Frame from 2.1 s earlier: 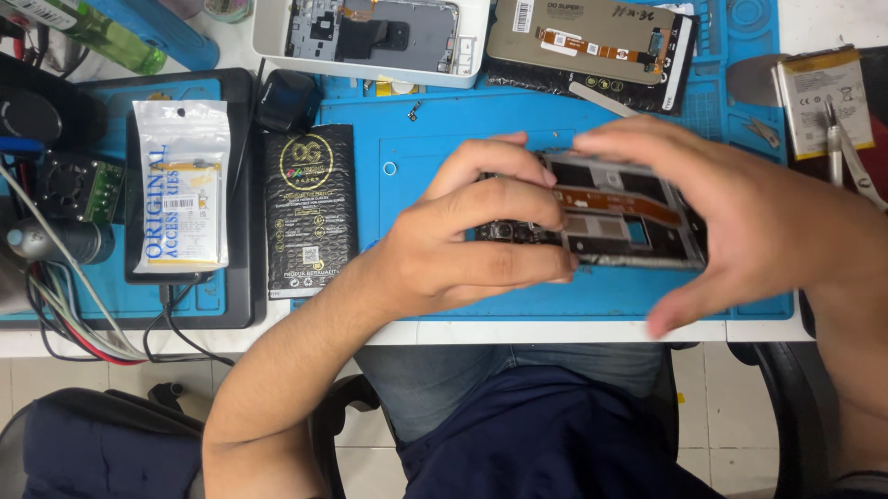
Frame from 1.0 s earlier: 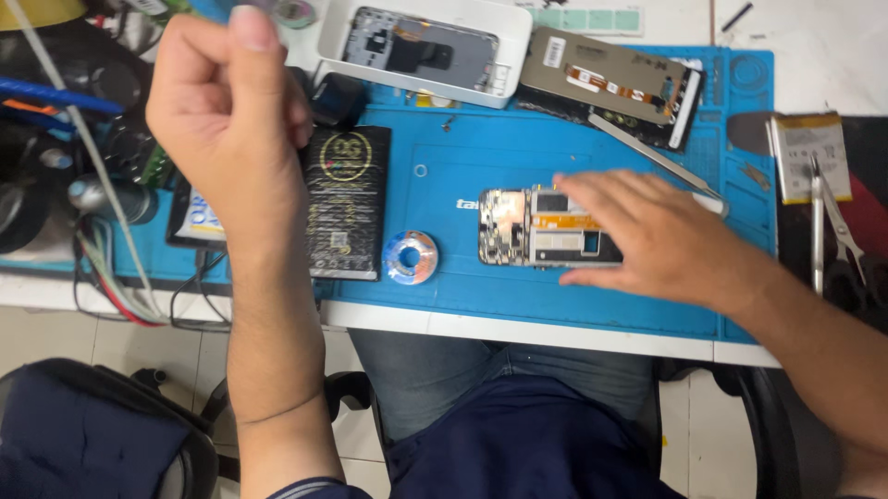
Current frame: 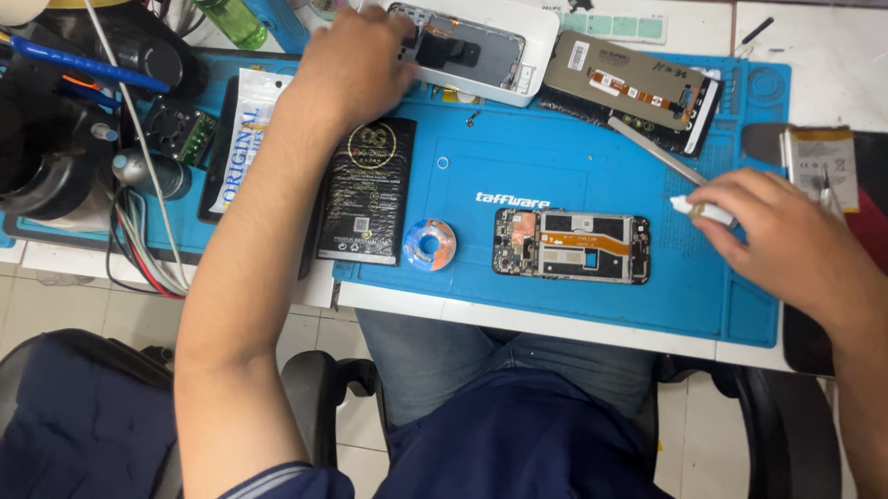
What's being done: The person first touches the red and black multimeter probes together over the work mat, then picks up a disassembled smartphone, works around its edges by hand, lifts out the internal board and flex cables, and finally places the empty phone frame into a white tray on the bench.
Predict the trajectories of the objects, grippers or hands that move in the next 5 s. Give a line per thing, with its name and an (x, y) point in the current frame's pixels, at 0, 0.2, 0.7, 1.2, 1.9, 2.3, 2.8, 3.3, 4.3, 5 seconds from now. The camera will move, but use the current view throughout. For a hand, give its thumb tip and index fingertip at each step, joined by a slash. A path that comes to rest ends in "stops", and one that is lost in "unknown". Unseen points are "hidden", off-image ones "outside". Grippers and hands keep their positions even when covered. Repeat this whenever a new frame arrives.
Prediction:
white plastic tray: (461, 50) (458, 35) (480, 127) (488, 124) (495, 127) (487, 125) (489, 83) (481, 127) (482, 143) (488, 152)
grey hollow phone frame: (455, 49) (455, 37) (474, 135) (477, 129) (486, 98) (473, 90) (455, 72) (418, 60) (379, 93) (385, 82)
small glue bottle with white cap: (705, 211) (719, 199) (699, 189) (749, 192) (751, 203) stops
left hand: (420, 65)/(419, 27) (415, 68)/(427, 51) (421, 194)/(447, 173) (443, 164)/(467, 133) (439, 123)/(440, 106) (404, 106)/(401, 92) (384, 64)/(376, 53) (367, 86)/(368, 68) (299, 91)/(249, 61) (305, 92)/(257, 60)
right hand: (694, 226)/(696, 202) (708, 219)/(708, 191) (696, 207)/(712, 168) (727, 196)/(737, 163) (561, 123)/(588, 106) (544, 123)/(562, 112) (564, 54)/(559, 44) (579, 99)/(574, 72) (588, 99)/(576, 86) (589, 98)/(574, 87)

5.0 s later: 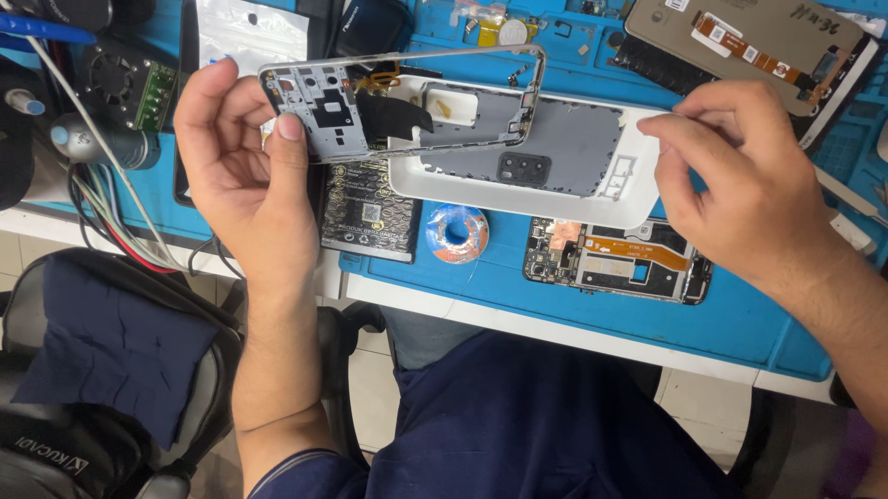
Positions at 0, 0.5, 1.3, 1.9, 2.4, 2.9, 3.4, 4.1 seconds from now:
white plastic tray: (524, 152) (525, 149) (480, 235) stops
grey hollow phone frame: (402, 104) (367, 85) (526, 118) (621, 173) (643, 311) (574, 371) (575, 311) (559, 317)
left hand: (297, 117)/(230, 74) (263, 111)/(190, 74) (379, 137)/(336, 84) (443, 179)/(434, 179) (462, 347)/(419, 181) (399, 344)/(600, 251) (454, 283)/(642, 291) (439, 307)/(646, 322)
right hand: (671, 141)/(655, 127) (664, 141)/(647, 120) (657, 168)/(679, 108) (753, 227)/(740, 255) (736, 352)/(739, 376) (626, 437)/(656, 468) (627, 427)/(703, 434) (806, 419)/(807, 413)

